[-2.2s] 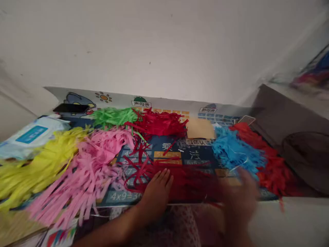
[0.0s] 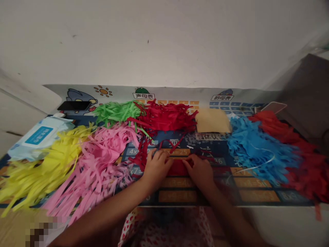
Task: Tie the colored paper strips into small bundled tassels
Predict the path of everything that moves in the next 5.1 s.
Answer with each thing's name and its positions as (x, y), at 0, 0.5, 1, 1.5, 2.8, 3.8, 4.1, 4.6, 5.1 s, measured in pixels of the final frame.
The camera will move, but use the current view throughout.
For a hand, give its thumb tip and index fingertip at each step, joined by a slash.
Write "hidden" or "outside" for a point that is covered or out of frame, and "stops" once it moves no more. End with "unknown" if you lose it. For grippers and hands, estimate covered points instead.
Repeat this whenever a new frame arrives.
red fringed paper sheet: (177, 167) (181, 166) (173, 167) (175, 163) (173, 163) (176, 162) (175, 160) (174, 162) (175, 160)
left hand: (168, 162)/(170, 161) (172, 174)/(171, 171) (167, 170)/(171, 169) (165, 160)/(163, 165) (163, 165)/(166, 165) (165, 166)/(171, 164) (169, 161)/(172, 161) (165, 160)/(164, 162) (171, 162)/(173, 163)
right hand: (186, 159)/(189, 161) (192, 166)/(190, 168) (179, 172)/(173, 170) (186, 160)/(188, 164) (183, 164)/(183, 165) (184, 164)/(183, 165) (179, 161)/(180, 160) (184, 160)/(185, 161) (180, 160)/(180, 162)

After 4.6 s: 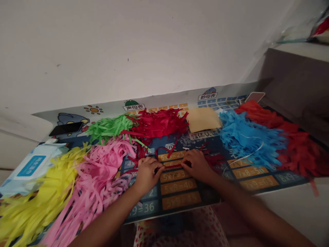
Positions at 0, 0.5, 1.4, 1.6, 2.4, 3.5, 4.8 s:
red fringed paper sheet: (173, 167) (173, 164) (176, 207) (175, 204) (145, 209) (166, 200) (167, 202)
small twist tie: hidden hidden hidden hidden (168, 150) (173, 187) (176, 187)
left hand: (163, 166)/(163, 169) (170, 167)/(172, 167) (173, 195)/(177, 195) (175, 197)/(179, 192) (153, 178)/(158, 179) (171, 190)/(174, 193) (174, 193)/(176, 189)
right hand: (182, 163)/(184, 164) (178, 164)/(178, 166) (177, 196)/(180, 195) (175, 194)/(178, 192) (170, 148)/(166, 148) (178, 188)/(178, 185) (181, 190)/(179, 192)

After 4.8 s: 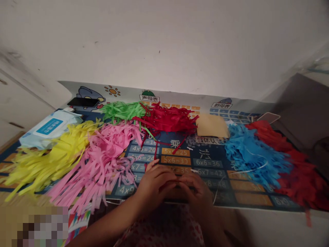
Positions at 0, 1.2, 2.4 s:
red fringed paper sheet: (167, 188) (172, 191) (160, 202)
white string: (252, 170) (258, 152) (166, 181)
left hand: (175, 182)/(177, 179) (186, 187)/(189, 187) (169, 182)/(166, 179)
right hand: (181, 182)/(179, 183) (255, 149)/(254, 151) (170, 182)/(168, 173)

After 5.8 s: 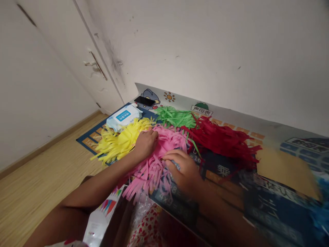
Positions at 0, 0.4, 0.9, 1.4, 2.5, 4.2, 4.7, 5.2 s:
pink fringed paper sheet: (158, 144) (152, 127) (193, 123) (205, 175) (235, 213) (232, 202) (232, 220) (227, 203)
left hand: (158, 139)/(157, 138) (150, 111)/(151, 111) (190, 114)/(192, 108) (189, 187)/(206, 176) (222, 219)/(231, 210) (219, 210)/(229, 202) (221, 228)/(230, 217) (215, 193)/(206, 198)
right hand: (166, 164)/(162, 157) (151, 167)/(157, 154) (165, 163)/(163, 152) unknown

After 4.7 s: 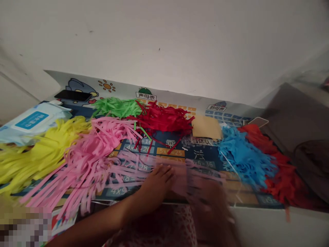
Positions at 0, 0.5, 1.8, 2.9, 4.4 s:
pink fringed paper sheet: (177, 178) (172, 168) (176, 166) (172, 162) (171, 163)
left hand: (170, 189)/(176, 177) (161, 165)/(156, 173) (167, 175)/(167, 168) (162, 160)/(162, 162) (161, 163)/(161, 165)
right hand: (187, 195)/(186, 181) (185, 168)/(182, 171) (188, 173)/(183, 173) (183, 164)/(184, 168) (182, 165)/(182, 167)

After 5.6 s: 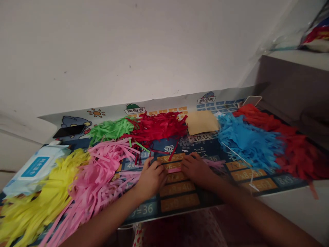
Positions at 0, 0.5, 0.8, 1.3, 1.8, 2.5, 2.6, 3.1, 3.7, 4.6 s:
pink fringed paper sheet: (174, 170) (170, 171) (170, 171) (173, 169) (174, 166) (176, 223) (172, 221) (147, 217) (151, 218) (155, 224)
small twist tie: hidden hidden hidden hidden hidden hidden hidden (190, 147) (171, 182) (171, 189)
left hand: (167, 174)/(168, 173) (168, 174)/(168, 173) (166, 172)/(167, 173) (162, 169)/(163, 171) (171, 168)/(170, 171) (164, 203)/(169, 201) (166, 204)/(172, 203) (146, 189)/(151, 194) (169, 183)/(170, 184) (169, 191)/(172, 191)
right hand: (183, 169)/(182, 169) (172, 170)/(174, 170) (175, 170)/(176, 172) (182, 166)/(184, 166) (177, 168)/(180, 170) (171, 205)/(174, 206) (172, 202)/(174, 199) (189, 151)/(188, 152) (177, 181)/(176, 181) (175, 190)/(175, 189)

